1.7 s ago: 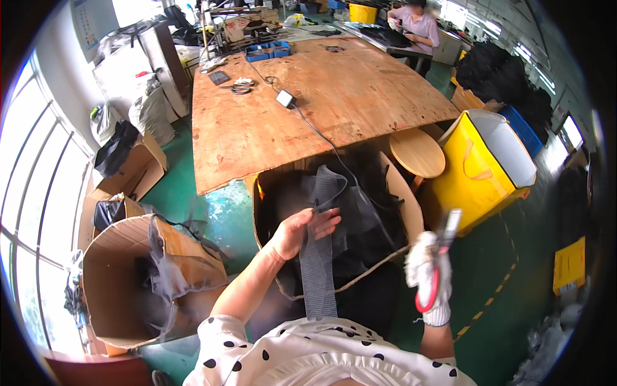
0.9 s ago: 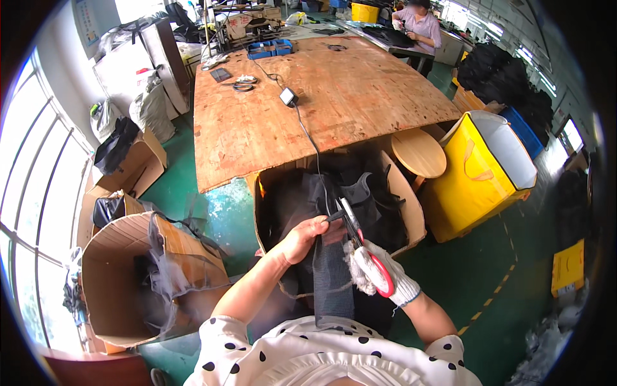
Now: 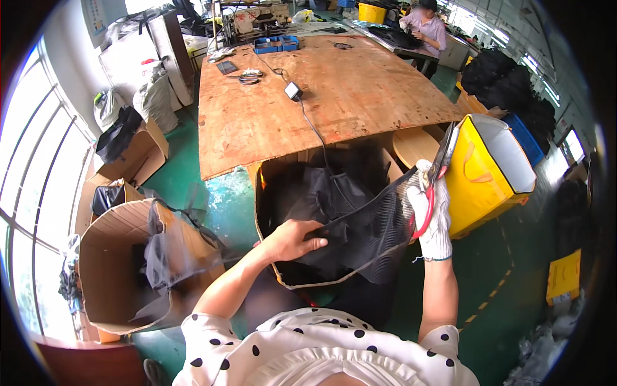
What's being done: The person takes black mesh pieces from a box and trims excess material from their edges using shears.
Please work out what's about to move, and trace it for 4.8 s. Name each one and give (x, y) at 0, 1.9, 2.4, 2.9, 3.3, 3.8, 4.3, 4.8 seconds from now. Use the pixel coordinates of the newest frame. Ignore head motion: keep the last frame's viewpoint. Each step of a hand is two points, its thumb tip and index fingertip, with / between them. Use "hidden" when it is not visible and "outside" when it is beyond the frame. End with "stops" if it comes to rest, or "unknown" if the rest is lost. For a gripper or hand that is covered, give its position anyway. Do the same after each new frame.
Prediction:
red-handled shears: (434, 179) (365, 240) (391, 202) (454, 190) (444, 187) (431, 189) (441, 271) (365, 253)
strip of joined black mesh pieces: (371, 227) (294, 246) (342, 235) (382, 229) (369, 234) (338, 231) (317, 237) (320, 239)
left hand: (326, 241)/(322, 231) (314, 223)/(339, 221) (352, 210)/(355, 197) (343, 230)/(346, 213) (326, 237)/(323, 246) (315, 221)/(335, 229) (309, 209)/(318, 215) (310, 213)/(328, 220)
right hand: (419, 174)/(419, 170) (364, 240)/(353, 252) (371, 211)/(376, 198) (434, 194)/(442, 174) (427, 196)/(434, 175) (424, 187)/(425, 187) (434, 250)/(429, 253) (362, 254)/(353, 265)

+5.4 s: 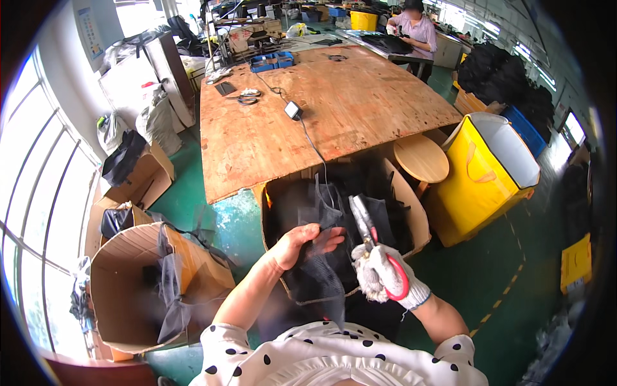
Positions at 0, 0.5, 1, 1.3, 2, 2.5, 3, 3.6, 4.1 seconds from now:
red-handled shears: (376, 246) (366, 262) (362, 258) (363, 257) (375, 246) (417, 198) (432, 192) (420, 191) (459, 234)
strip of joined black mesh pieces: (325, 256) (329, 261) (331, 266) (331, 265) (332, 265) (362, 243) (376, 243) (333, 258) (301, 271)
left hand: (315, 227)/(326, 235) (327, 232)/(328, 247) (334, 238)/(332, 252) (334, 237)/(334, 250) (334, 238)/(333, 250) (330, 245)/(332, 240) (343, 250)/(342, 240) (304, 249)/(317, 252) (298, 231)/(323, 226)
right hand: (376, 249)/(362, 261) (363, 259)/(354, 266) (360, 258)/(353, 265) (363, 256)/(358, 265) (372, 243)/(364, 251) (400, 203)/(402, 189) (414, 206)/(417, 182) (408, 187)/(408, 185) (457, 219)/(451, 221)

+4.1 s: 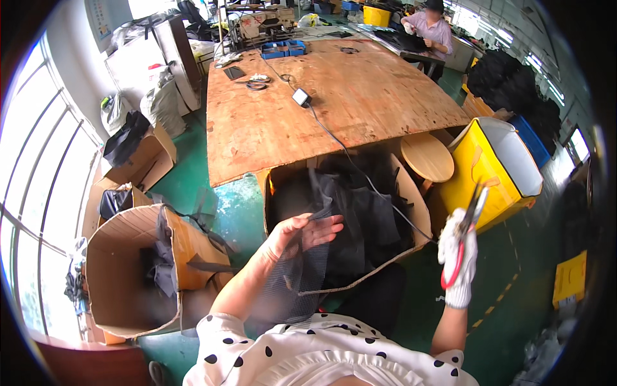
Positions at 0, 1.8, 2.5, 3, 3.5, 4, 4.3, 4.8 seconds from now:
red-handled shears: (463, 234) (413, 196) (440, 192) (448, 204) (383, 264) (373, 246) (396, 220) (438, 197)
strip of joined black mesh pieces: (304, 261) (358, 235) (364, 236) (345, 240) (342, 240) (344, 244) (341, 238) (370, 249)
left hand: (304, 219)/(328, 217) (343, 214)/(347, 205) (321, 225)/(315, 240) (314, 214)/(337, 219) (330, 212)/(347, 214) (340, 220)/(349, 228) (337, 209)/(347, 210) (340, 244)/(337, 242)
right hand: (462, 219)/(455, 221) (413, 191)/(410, 179) (424, 194)/(427, 179) (438, 195)/(438, 192) (381, 256)/(370, 269) (369, 250)/(363, 257) (394, 223)/(384, 228) (419, 191)/(421, 198)

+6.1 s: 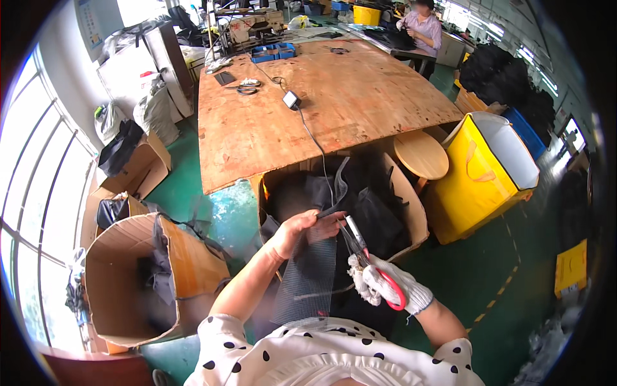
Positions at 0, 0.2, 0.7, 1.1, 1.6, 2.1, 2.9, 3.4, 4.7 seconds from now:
red-handled shears: (368, 259) (363, 249) (374, 229) (404, 206) (419, 201) (423, 192) (433, 196) (398, 262) (376, 220)
strip of joined black mesh pieces: (310, 265) (313, 267) (319, 266) (352, 247) (360, 243) (367, 234) (320, 247) (316, 268) (336, 265)
left hand: (313, 215)/(333, 216) (319, 224)/(333, 226) (321, 215)/(336, 214) (339, 231)/(336, 223) (316, 254)/(309, 228) (321, 264)/(319, 244) (311, 228)/(329, 223) (319, 227)/(334, 225) (346, 231)/(351, 214)
right hand: (364, 256)/(356, 270) (356, 256)/(349, 263) (371, 225)/(362, 235) (399, 212)/(396, 197) (418, 192)/(418, 188) (416, 185)/(419, 190) (431, 183)/(430, 195) (393, 245)/(390, 252) (359, 223)/(363, 217)

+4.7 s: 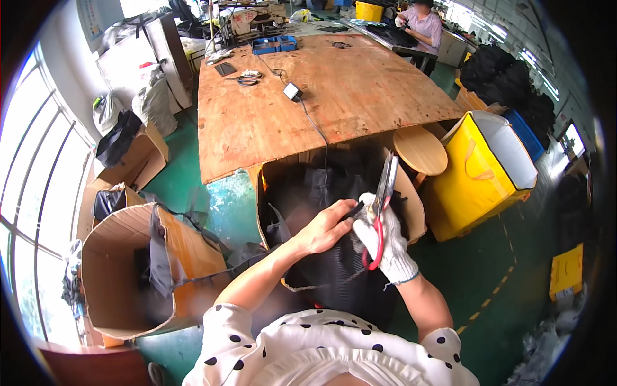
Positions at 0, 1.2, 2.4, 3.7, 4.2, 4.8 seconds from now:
red-handled shears: (379, 212) (435, 186) (432, 187) (368, 261) (360, 246) (380, 221)
strip of joined black mesh pieces: (337, 256) (363, 233) (354, 231) (289, 236) (295, 243) (308, 235)
left hand: (349, 222)/(354, 205) (309, 229)/(313, 211) (311, 230)/(318, 232) (299, 212)/(323, 212) (308, 223)/(330, 225) (307, 213)/(321, 212)
right hand: (361, 215)/(366, 209) (430, 173)/(429, 176) (421, 187)/(420, 174) (366, 253)/(354, 267) (357, 245)/(347, 259) (379, 227)/(362, 237)

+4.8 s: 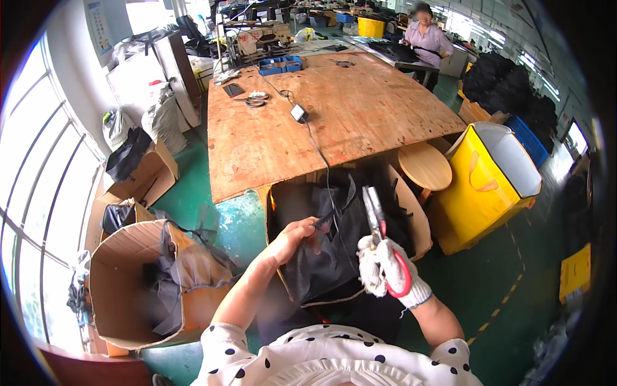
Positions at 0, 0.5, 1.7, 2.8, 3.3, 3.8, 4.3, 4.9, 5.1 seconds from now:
red-handled shears: (383, 237) (361, 261) (383, 232) (430, 195) (459, 234) (371, 272) (361, 252) (444, 233) (469, 238)
strip of joined black mesh pieces: (313, 253) (315, 261) (335, 264) (333, 259) (298, 270) (303, 275) (309, 274) (309, 255) (294, 246)
left hand: (312, 233)/(326, 231) (317, 238)/(322, 247) (336, 238)/(331, 239) (313, 245)/(323, 251) (307, 242)/(333, 231) (311, 248)/(335, 240) (315, 246)/(338, 238) (318, 255)/(321, 245) (331, 261)/(330, 252)
right hand: (381, 244)/(366, 254) (361, 254)/(354, 262) (376, 229)/(368, 224) (411, 198)/(415, 187) (450, 219)/(444, 221) (369, 271)/(360, 282) (360, 255)/(350, 264) (435, 218)/(428, 224) (464, 228)/(455, 217)

